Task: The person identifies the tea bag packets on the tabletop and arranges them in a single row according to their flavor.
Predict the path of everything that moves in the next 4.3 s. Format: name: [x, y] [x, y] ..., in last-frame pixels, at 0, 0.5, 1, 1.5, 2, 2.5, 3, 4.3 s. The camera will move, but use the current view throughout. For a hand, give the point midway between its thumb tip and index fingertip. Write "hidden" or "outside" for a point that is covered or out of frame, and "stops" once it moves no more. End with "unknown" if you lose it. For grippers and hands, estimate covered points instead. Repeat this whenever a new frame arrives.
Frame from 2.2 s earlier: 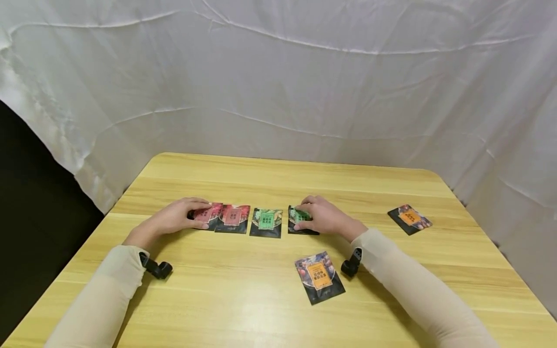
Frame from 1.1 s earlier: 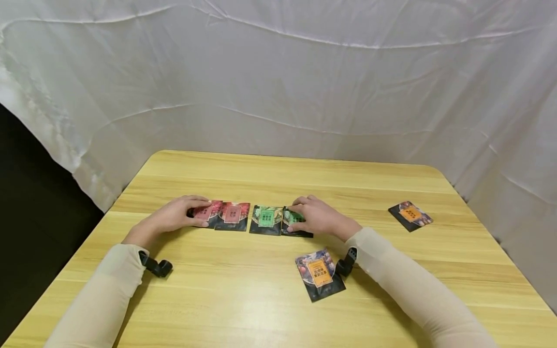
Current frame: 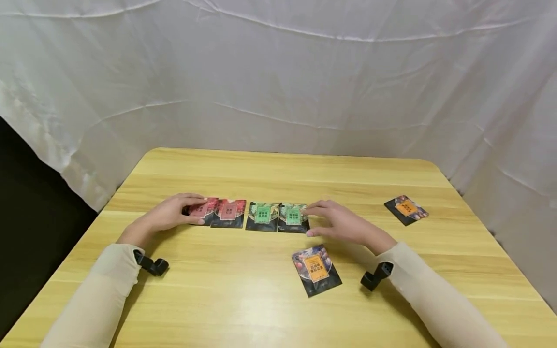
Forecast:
orange-label tea bag packet: [316, 270] [316, 270] [316, 271] [316, 269] [316, 269] [317, 269] [323, 267] [338, 247]
right hand: [305, 223] [313, 253] [312, 269] [310, 273] [311, 273] [312, 272] [318, 270] [330, 250]

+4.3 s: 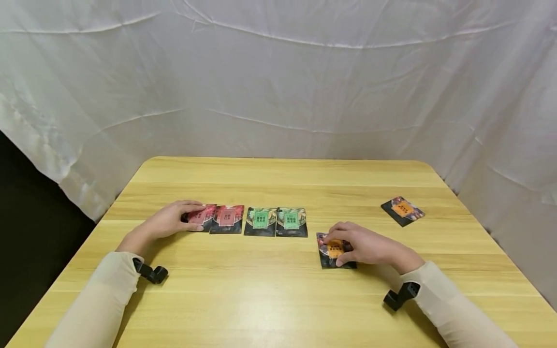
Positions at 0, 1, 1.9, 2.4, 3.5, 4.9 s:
orange-label tea bag packet: [336, 249] [336, 238] [333, 229] [330, 225] stops
right hand: [328, 252] [331, 241] [328, 230] [325, 226] [321, 225] [345, 207]

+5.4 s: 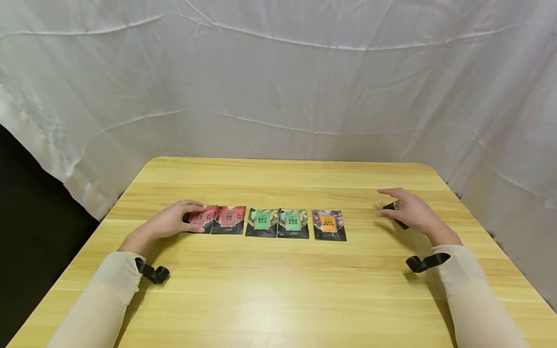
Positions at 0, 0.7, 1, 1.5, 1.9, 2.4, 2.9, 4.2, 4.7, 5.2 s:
orange-label tea bag packet: [404, 213] [404, 212] [405, 213] [406, 212] [406, 211] [403, 211] [395, 212] [370, 220] [363, 222] [360, 225]
right hand: [379, 201] [399, 204] [399, 208] [402, 207] [400, 206] [397, 208] [387, 210] [359, 221] [354, 223] [351, 225]

